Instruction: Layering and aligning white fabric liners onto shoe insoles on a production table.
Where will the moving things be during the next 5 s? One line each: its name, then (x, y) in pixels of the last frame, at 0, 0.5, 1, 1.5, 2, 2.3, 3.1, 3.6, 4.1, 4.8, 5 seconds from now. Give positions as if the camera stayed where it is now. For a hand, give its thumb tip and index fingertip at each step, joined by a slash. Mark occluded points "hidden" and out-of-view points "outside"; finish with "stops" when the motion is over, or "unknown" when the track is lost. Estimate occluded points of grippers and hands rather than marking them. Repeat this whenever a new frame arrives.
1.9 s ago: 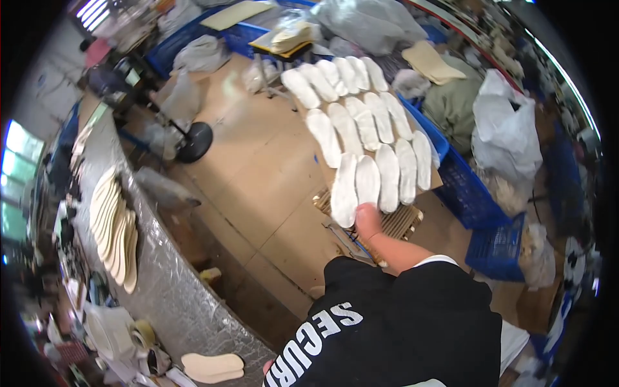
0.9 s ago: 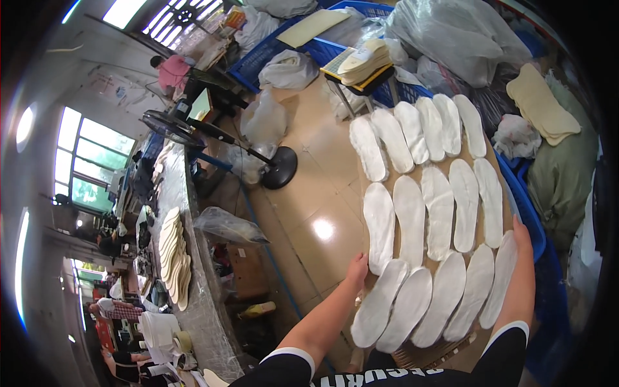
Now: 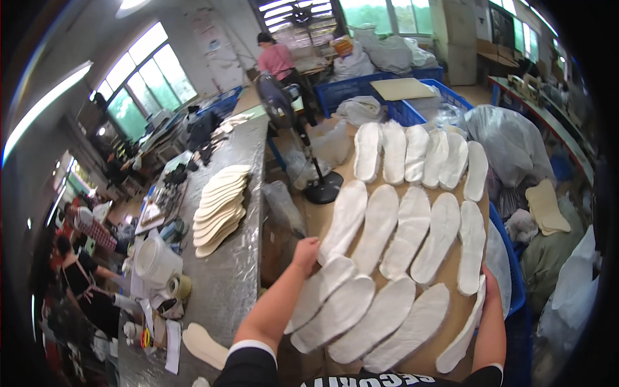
cardboard sheet with rows of white liners: (401, 242) (321, 248) (267, 281) (213, 297) (238, 305) (292, 268) (269, 218) hidden hidden hidden (209, 331)
white fleece liner: (467, 329) (436, 272) (398, 238) (357, 308) (380, 333) (436, 316) (432, 274) hidden hidden hidden (380, 346)
left hand: (319, 244)/(325, 245) (230, 277)/(233, 275) (189, 347)/(197, 344) outside outside outside outside/(260, 386) outside outside outside outside
right hand: (484, 264)/(472, 263) (416, 242)/(405, 244) (364, 219)/(351, 222) (320, 260)/(301, 264) (358, 291)/(336, 296) (429, 268)/(402, 276) (434, 225)/(404, 231) unknown

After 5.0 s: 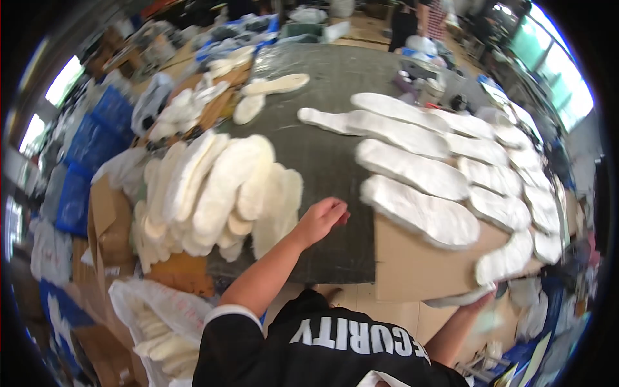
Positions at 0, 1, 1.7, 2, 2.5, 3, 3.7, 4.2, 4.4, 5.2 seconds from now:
cardboard sheet with rows of white liners: (464, 189) (437, 202) (423, 134) (419, 118) (436, 136) (431, 138) (437, 142) stops
white fleece liner: (462, 298) (406, 328) (402, 258) (413, 231) (411, 232) (415, 235) (447, 257) (431, 262) (440, 261) (448, 258)
left hand: (343, 209)/(345, 209) (298, 258)/(307, 208) (275, 182)/(277, 136) (295, 165)/(292, 131) (329, 175)/(326, 147) (328, 177)/(325, 161) (412, 259)/(416, 257) (393, 274)/(398, 266) (394, 265)/(397, 258) (368, 265)/(365, 259)
right hand: (493, 280)/(489, 263) (439, 291)/(444, 285) (424, 207)/(424, 199) (423, 189)/(423, 182) (432, 200)/(435, 193) (433, 197)/(426, 197) (473, 221)/(462, 215) (458, 236)/(450, 231) (461, 238)/(449, 238) (441, 261)/(442, 253)

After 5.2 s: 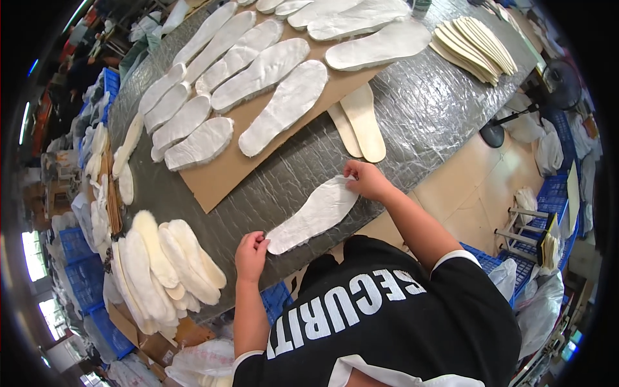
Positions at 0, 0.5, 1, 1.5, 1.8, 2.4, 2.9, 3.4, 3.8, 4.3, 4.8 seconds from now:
beige insole marked 6: (364, 122) (362, 119) (382, 115) (443, 118) (458, 152) (272, 234) (310, 219) (318, 205) (322, 202) (318, 205) (324, 202)
plain beige insole: (344, 129) (344, 129) (344, 129) (367, 142) stops
left hand: (265, 242)/(261, 238) (260, 245)/(260, 238) (251, 230)/(252, 229) (368, 189)/(370, 185) (375, 156)/(370, 155) (251, 244)/(276, 234) (290, 264)/(282, 222) (297, 247)/(294, 208) stops
right hand: (348, 188)/(347, 177) (371, 155)/(370, 138) (406, 157)/(401, 148) (468, 152)/(466, 152) (441, 199)/(439, 187) (353, 207)/(353, 184) (349, 206)/(338, 191) (348, 204)/(336, 191) (347, 204)/(333, 191) unknown

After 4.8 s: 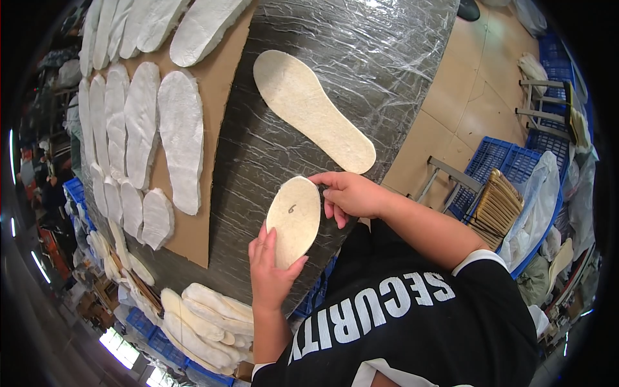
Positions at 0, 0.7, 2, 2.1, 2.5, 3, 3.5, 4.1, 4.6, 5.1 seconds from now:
white fleece liner: hidden hidden (257, 230) (257, 230) (264, 230) (267, 233) (275, 230) (268, 241) (264, 254) (261, 255)
beige insole marked 6: (292, 223) (293, 221) (293, 235) (292, 234) (297, 234) (300, 237) (304, 230) (294, 235) (283, 236) (283, 234)
left hand: (300, 261)/(273, 230) (300, 259)/(273, 227) (279, 254)/(271, 253) (279, 253)/(271, 253) (280, 249)/(274, 250) (282, 254)/(276, 255) (284, 243)/(281, 247) (272, 265)/(263, 253) (261, 265)/(264, 260) (275, 257)/(278, 254)
right hand: (329, 196)/(307, 185) (330, 197)/(310, 184) (329, 236)/(277, 204) (326, 235)/(276, 203) (300, 205)/(288, 200) (299, 205)/(289, 202) (302, 202)/(295, 199) (309, 239)/(274, 228) (279, 249)/(274, 250) (273, 247)/(271, 243)

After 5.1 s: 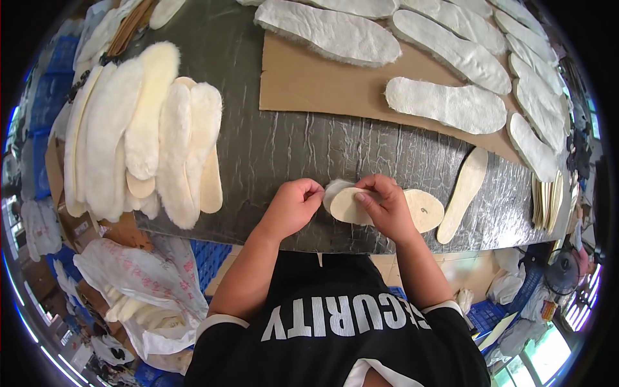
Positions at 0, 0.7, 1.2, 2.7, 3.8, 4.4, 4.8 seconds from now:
white fleece liner: (339, 187) (343, 186) (344, 190) (350, 218) (371, 225) (394, 209) (387, 218)
beige insole marked 6: (387, 208) (388, 210) (389, 211) (379, 222) (376, 227) (389, 214) (384, 219)
left hand: (321, 196)/(322, 197) (327, 199)/(328, 200) (332, 208)/(332, 205) (331, 210)/(324, 214) (325, 230)/(325, 226) (325, 247)/(322, 253) (352, 231)/(346, 229)
right hand: (355, 198)/(357, 193) (356, 195)/(357, 191) (353, 198)/(357, 191) (350, 232)/(358, 227) (360, 237)/(366, 213) (374, 234)/(363, 224) (374, 233)/(361, 211)

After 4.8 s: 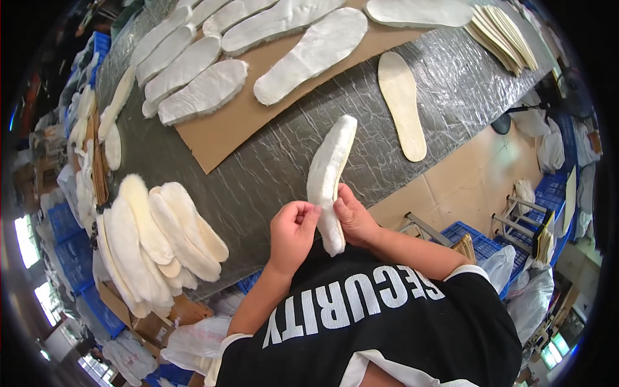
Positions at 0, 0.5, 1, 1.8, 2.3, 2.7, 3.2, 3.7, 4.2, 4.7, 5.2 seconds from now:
white fleece liner: (326, 182) (323, 182) (324, 182) (320, 185) (318, 188) (319, 192) (327, 191) (326, 195) (324, 206) (329, 212) (326, 214)
beige insole marked 6: (339, 182) (337, 192) (336, 190) (333, 192) (332, 199) (330, 204) (345, 210) (360, 233) (369, 237) (364, 213) hidden
left hand: (315, 209)/(314, 211) (324, 205)/(328, 209) (328, 202)/(331, 206) (320, 197)/(325, 204) (328, 200)/(327, 210) (311, 181)/(314, 191) (338, 221)/(336, 217) (351, 236)/(355, 232) (359, 235)/(361, 234) (350, 218)/(351, 216) (354, 214)/(350, 202)
right hand: (335, 198)/(323, 188) (339, 196)/(328, 198) (339, 194)/(324, 193) (345, 191)/(319, 196) (335, 195)/(320, 193) (331, 201)/(316, 199) (348, 192)/(319, 200) (343, 205)/(321, 211) (343, 217)/(324, 221) (378, 206)/(357, 210) (358, 205)/(356, 197)

